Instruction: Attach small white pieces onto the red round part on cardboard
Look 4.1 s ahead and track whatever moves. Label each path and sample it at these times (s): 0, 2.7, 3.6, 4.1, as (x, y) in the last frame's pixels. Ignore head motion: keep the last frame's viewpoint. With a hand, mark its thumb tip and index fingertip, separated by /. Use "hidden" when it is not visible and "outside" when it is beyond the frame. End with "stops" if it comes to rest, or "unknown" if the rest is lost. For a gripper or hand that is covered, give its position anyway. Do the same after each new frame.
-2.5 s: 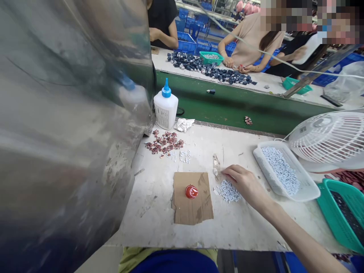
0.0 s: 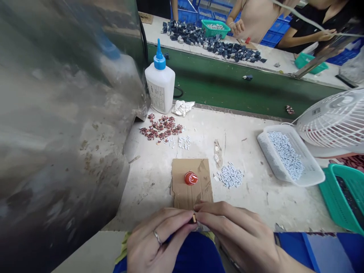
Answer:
small dark red toy figure: (193, 219) (233, 134) stops
tiny white plastic piece: hidden (223, 158) (198, 177) (196, 177)
right hand: (212, 227)/(195, 220) (225, 157)/(224, 158) (204, 178)/(199, 181) (204, 178)/(197, 180)

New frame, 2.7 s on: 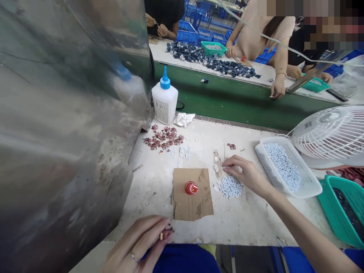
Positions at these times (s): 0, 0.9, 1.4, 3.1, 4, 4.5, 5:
small dark red toy figure: hidden (172, 218) (174, 216) (226, 156) (230, 153) stops
tiny white plastic piece: (223, 168) (199, 187) (197, 187) hidden hidden hidden hidden
right hand: (225, 167)/(224, 168) (205, 188)/(199, 191) (204, 188)/(198, 190) (228, 156)/(226, 156) (230, 171)/(226, 172) (227, 166)/(226, 168) (210, 186)/(208, 189)

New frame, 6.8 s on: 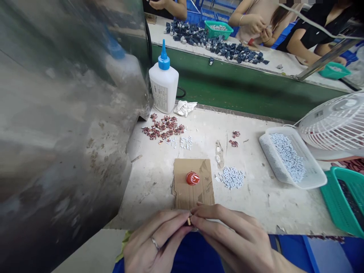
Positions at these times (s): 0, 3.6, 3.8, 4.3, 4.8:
small dark red toy figure: hidden (164, 207) (166, 205) (168, 200) (178, 210)
tiny white plastic piece: hidden (211, 168) (203, 176) (197, 178) (200, 187)
left hand: (182, 224)/(190, 219) (170, 225)/(174, 221) (170, 204)/(173, 206) (167, 203)/(168, 197) (179, 211)/(178, 209)
right hand: (204, 231)/(185, 222) (215, 168)/(212, 171) (208, 177)/(205, 180) (204, 179)/(198, 181) (205, 188)/(201, 190)

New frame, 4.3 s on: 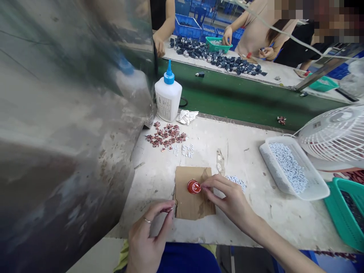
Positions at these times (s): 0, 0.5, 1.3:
small dark red toy figure: (171, 209) (181, 219) (190, 223)
tiny white plastic piece: (200, 187) (203, 197) hidden
left hand: (169, 212)/(171, 206) (182, 221)/(181, 218) (185, 226)/(188, 223)
right hand: (206, 188)/(200, 190) (207, 197)/(203, 199) (203, 226)/(192, 224)

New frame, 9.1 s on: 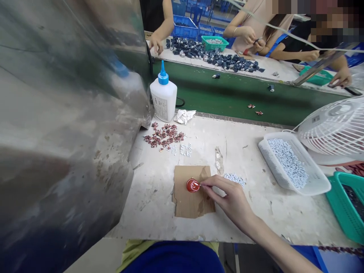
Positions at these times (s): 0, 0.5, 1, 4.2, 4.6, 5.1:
small dark red toy figure: hidden hidden (186, 232) (231, 148) stops
small dark red toy figure: hidden hidden hidden hidden (176, 220) (186, 222)
tiny white plastic piece: (200, 184) (202, 185) (194, 226) hidden hidden hidden
tiny white plastic piece: hidden hidden hidden (207, 186) (199, 185) (200, 217)
right hand: (206, 186)/(201, 188) (207, 187)/(203, 190) (201, 229)/(195, 232) (213, 186)/(210, 189) (205, 187)/(199, 187) (205, 216)/(201, 220)

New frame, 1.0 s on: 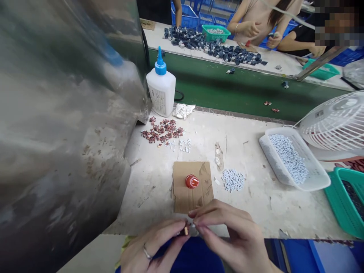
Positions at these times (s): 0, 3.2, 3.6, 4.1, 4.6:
small dark red toy figure: (185, 230) (232, 144) stops
small dark red toy figure: hidden hidden (174, 217) (184, 220) (189, 222)
tiny white plastic piece: hidden (206, 183) (198, 181) (199, 215) (192, 219)
right hand: (200, 227)/(194, 231) (212, 183)/(210, 185) (205, 183)/(198, 184) (204, 213)/(200, 218) (198, 222)/(191, 225)

